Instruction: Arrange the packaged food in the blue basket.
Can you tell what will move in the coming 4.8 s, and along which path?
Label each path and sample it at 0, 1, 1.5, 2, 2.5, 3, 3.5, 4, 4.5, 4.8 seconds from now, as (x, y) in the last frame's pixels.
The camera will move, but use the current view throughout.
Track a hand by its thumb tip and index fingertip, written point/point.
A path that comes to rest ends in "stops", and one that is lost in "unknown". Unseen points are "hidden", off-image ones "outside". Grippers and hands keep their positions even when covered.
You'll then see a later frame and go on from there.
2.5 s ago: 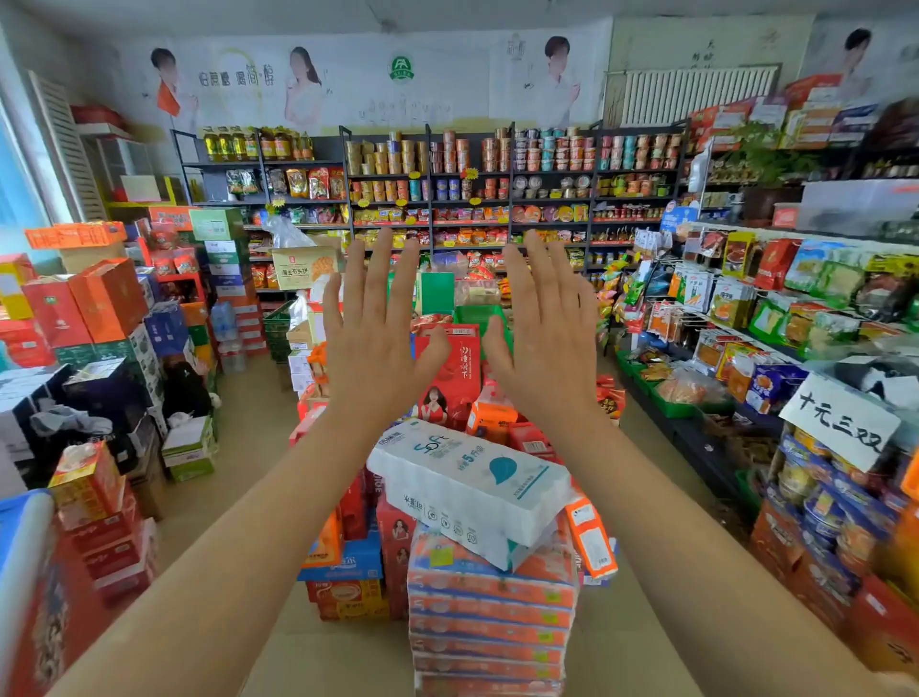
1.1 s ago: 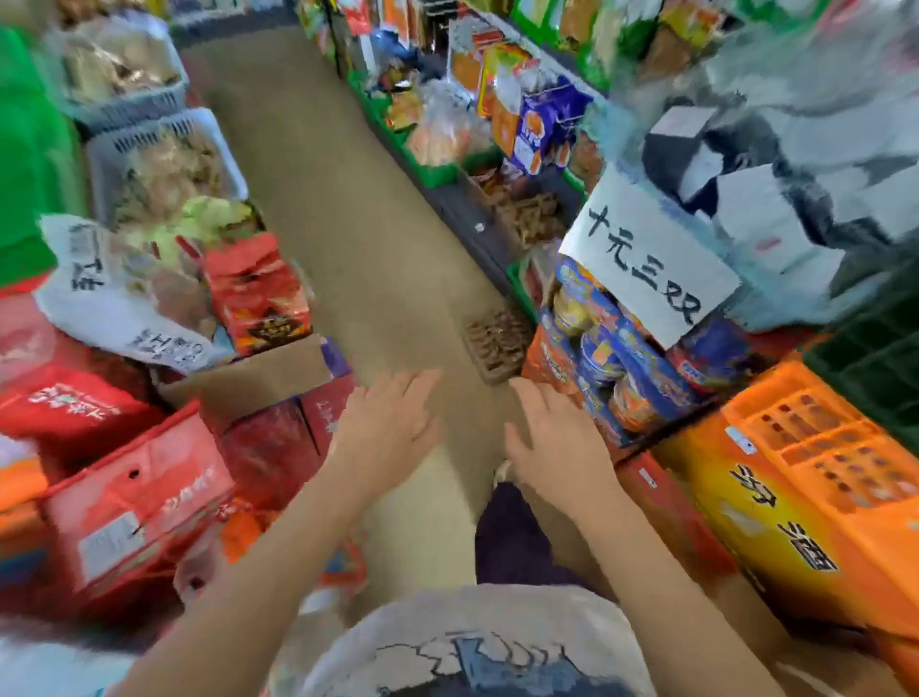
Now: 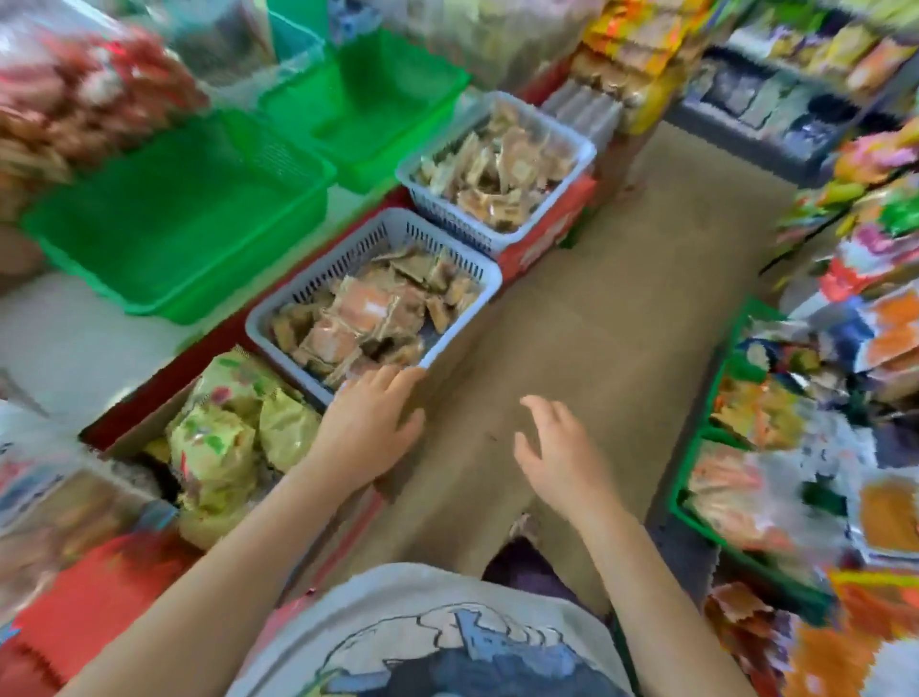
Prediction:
wrapped round pancake: (362, 305) (362, 305) (368, 310) (384, 246) (402, 214) (392, 226) (392, 226) hidden hidden hidden
wrapped round pancake: hidden hidden hidden hidden (366, 284) (401, 287) (397, 280) (406, 229) (404, 238) (404, 238)
left hand: (422, 403)/(421, 365) (354, 334)/(330, 313) (356, 332)/(314, 313) (367, 311)/(342, 309) (347, 269)/(337, 280) (393, 287)/(359, 298) (385, 282)/(369, 286) (378, 263)/(351, 256) (379, 328)/(345, 300) (380, 332)/(346, 302)
right hand: (520, 429)/(524, 395) (390, 281)/(382, 271) (371, 317)/(364, 290) (388, 245)/(392, 247) (391, 234)/(401, 242) (410, 244)/(419, 248) (422, 266)/(424, 275) (406, 230)/(411, 235) (441, 249)/(436, 251) (453, 267)/(435, 257)

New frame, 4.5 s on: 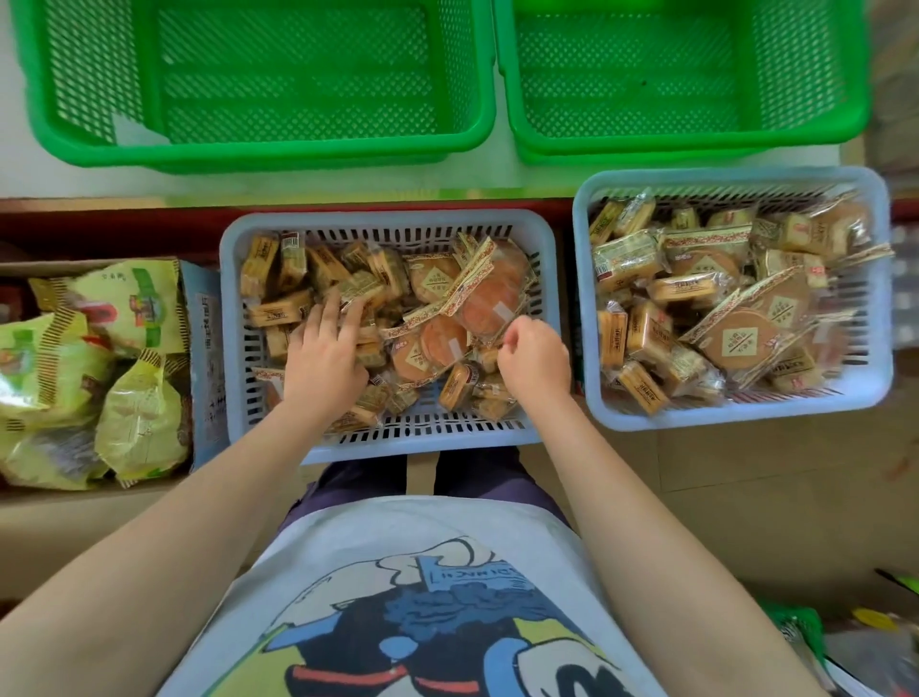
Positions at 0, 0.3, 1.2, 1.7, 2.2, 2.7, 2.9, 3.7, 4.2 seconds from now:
wrapped round pancake: (289, 401) (289, 401) (289, 401) (289, 401) (341, 375) (441, 268) stops
wrapped rectangular cake: (494, 398) (494, 398) (494, 398) (494, 398) (494, 398) (494, 398) (494, 398) (492, 391) (377, 385)
left hand: (356, 369)/(352, 301) (351, 377)/(347, 308) (270, 348)/(264, 333) (266, 396)/(277, 356) (258, 396)/(263, 350) (274, 393)/(278, 350) (311, 389)/(314, 337) (394, 395)/(408, 338) (389, 397)/(378, 359)
right hand: (518, 345)/(511, 340) (516, 367)/(515, 331) (350, 345)/(350, 331) (337, 392)/(341, 384) (345, 366)/(364, 369) (462, 292)/(462, 302) (503, 335)/(499, 336) (473, 399)/(499, 373) (401, 339)/(392, 371)

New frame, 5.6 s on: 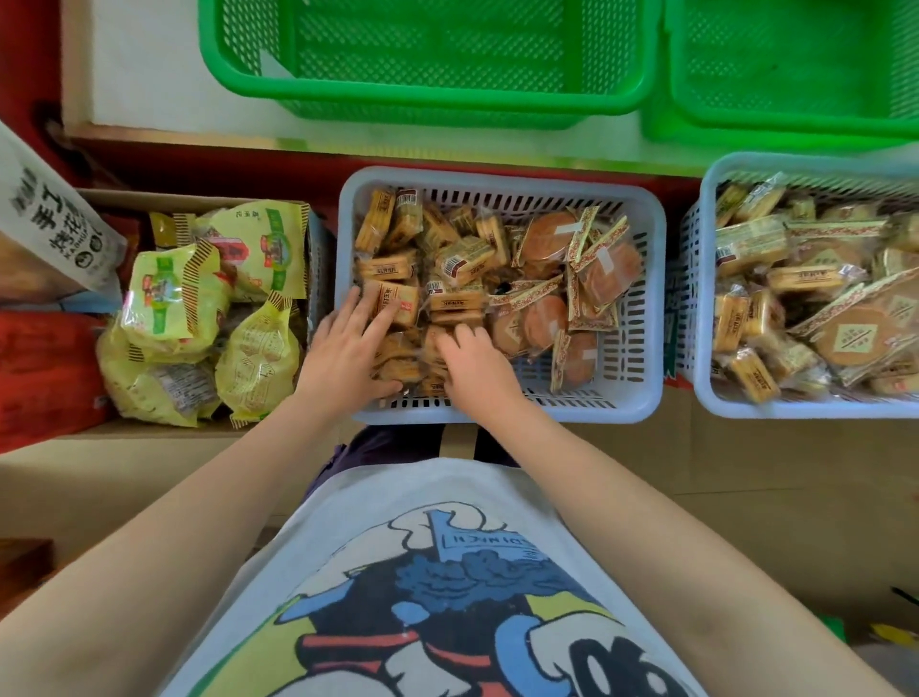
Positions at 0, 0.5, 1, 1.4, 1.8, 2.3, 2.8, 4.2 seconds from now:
left hand: (401, 385)/(391, 296) (441, 345)/(450, 285) (441, 342)/(445, 310) (480, 308)/(495, 253) (476, 300)/(489, 255) (465, 299)/(483, 253) (445, 307)/(465, 264) (449, 309)/(460, 267)
right hand: (456, 372)/(441, 336) (497, 330)/(514, 282) (570, 365)/(556, 332) (556, 302)/(551, 290) (556, 287)/(537, 247) (561, 283)/(561, 253) (504, 219)/(517, 236) (487, 269)/(510, 237)

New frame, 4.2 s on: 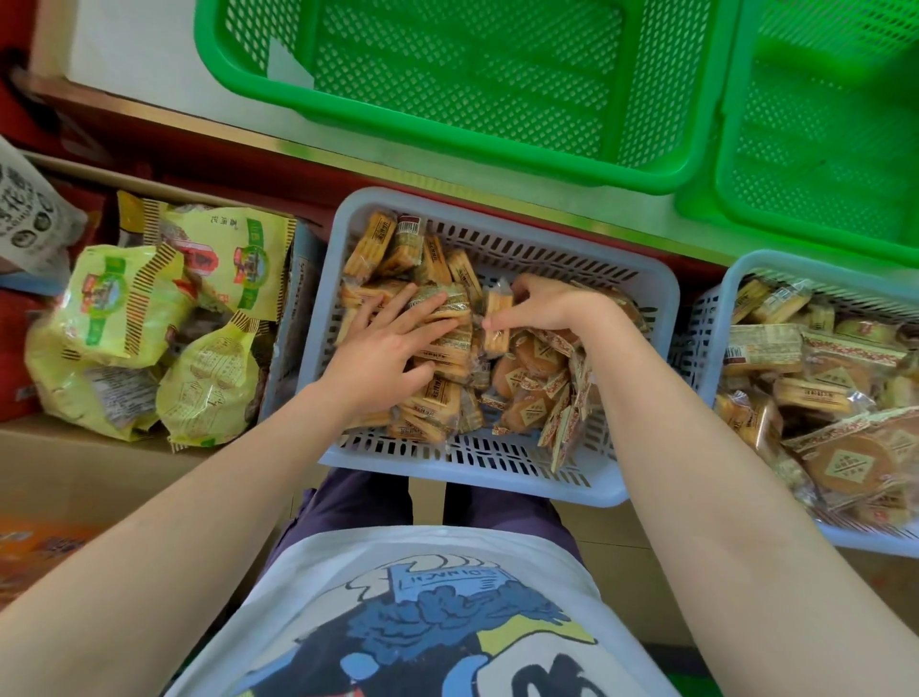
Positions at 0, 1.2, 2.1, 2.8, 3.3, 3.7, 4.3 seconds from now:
left hand: (433, 358)/(453, 314) (358, 318)/(361, 257) (418, 347)/(404, 261) (472, 394)/(500, 332) (458, 385)/(484, 340) (468, 360)/(491, 323) (818, 420)/(825, 386)
right hand: (483, 320)/(514, 285) (360, 351)/(391, 252) (446, 253)/(496, 276) (504, 399)/(501, 347) (514, 409)/(530, 386) (586, 378)/(575, 362) (913, 448)/outside

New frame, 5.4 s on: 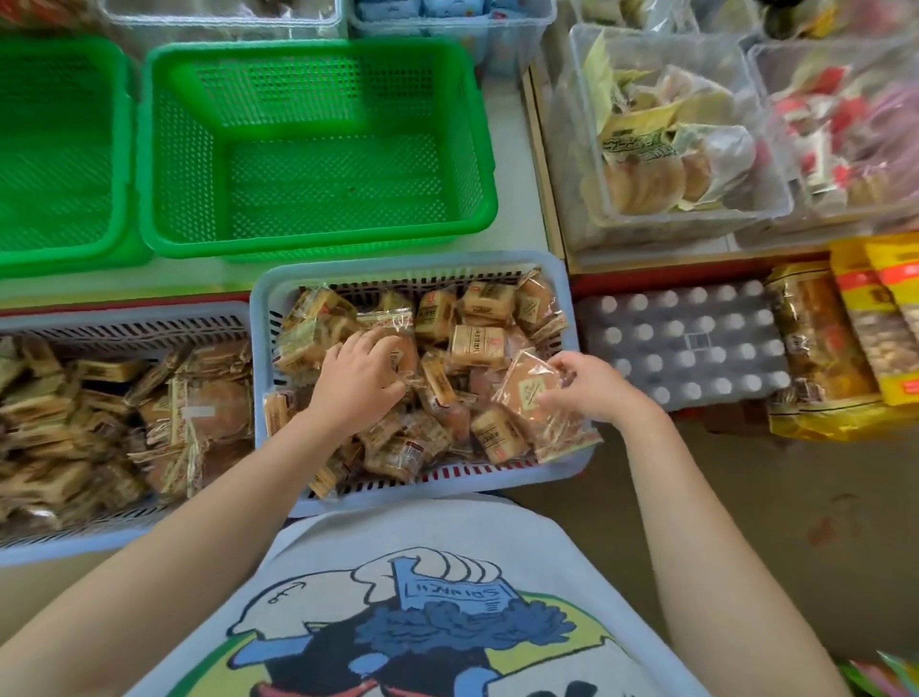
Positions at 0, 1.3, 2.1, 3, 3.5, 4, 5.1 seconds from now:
wrapped rectangular cake: (498, 434) (481, 425) (300, 316) (280, 323) (280, 323) (280, 323) hidden
left hand: (400, 378)/(398, 338) (362, 392)/(383, 364) (254, 375)/(249, 356) (302, 384)/(270, 325) (284, 406)/(252, 355) (282, 413)/(251, 371) (338, 366)/(299, 307)
right hand: (535, 395)/(541, 372) (489, 397)/(497, 401) (328, 292)/(337, 300) (384, 362)/(392, 365) (397, 373)/(400, 374) (337, 408)/(369, 381) (402, 344)/(418, 324)

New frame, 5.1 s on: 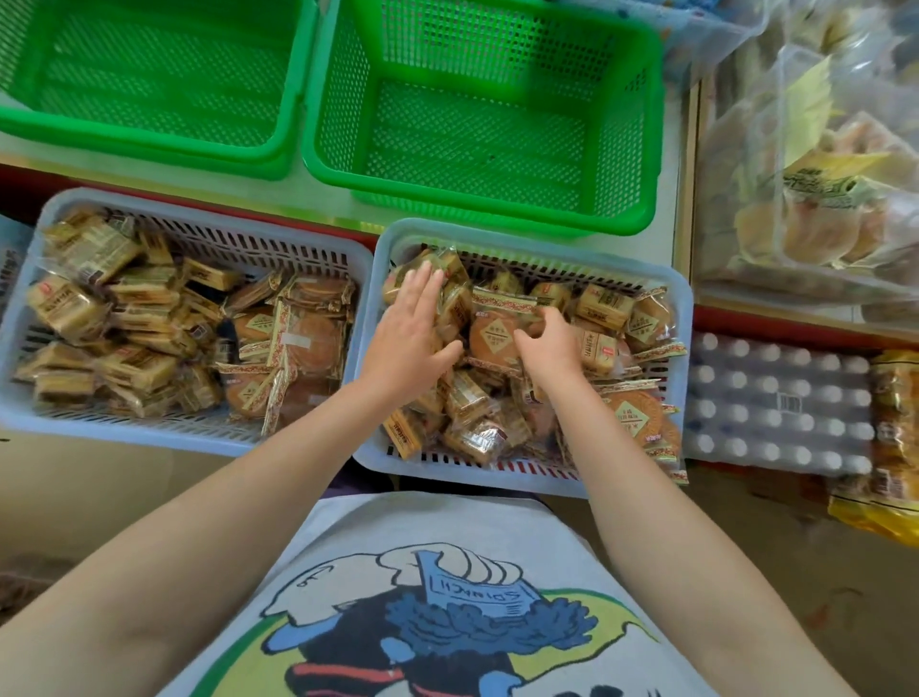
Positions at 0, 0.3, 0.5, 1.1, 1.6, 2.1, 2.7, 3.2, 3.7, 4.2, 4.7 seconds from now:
wrapped round pancake: (497, 336) (512, 317) (576, 361) (598, 434) (586, 433) stops
wrapped rectangular cake: (596, 351) (596, 351) (596, 351) (596, 351) (586, 342) (499, 354) hidden hidden hidden hidden hidden
wrapped rectangular cake: (605, 308) (605, 308) (605, 308) (605, 308) (605, 308) (605, 308) (591, 302) (513, 343) (501, 350) stops
wrapped rectangular cake: hidden hidden hidden hidden hidden hidden hidden (474, 401) (450, 422) stops
left hand: (460, 335)/(437, 266) (447, 327)/(438, 270) (494, 345)/(501, 305) (548, 396)/(544, 364) (470, 369)/(495, 322) (467, 372)/(478, 325) (503, 374)/(510, 345) (421, 367)/(405, 336) (445, 419)/(404, 341) (478, 398)/(452, 286) (461, 392)/(402, 294)
right hand: (515, 329)/(531, 313) (515, 317)/(528, 314) (582, 354)/(590, 346) (608, 417)/(632, 431) (588, 359)/(607, 332) (492, 364)/(509, 361) (585, 322)/(607, 286) (501, 352)/(531, 316) (449, 418)/(454, 391) (561, 307)/(582, 298) (551, 288)/(551, 288)

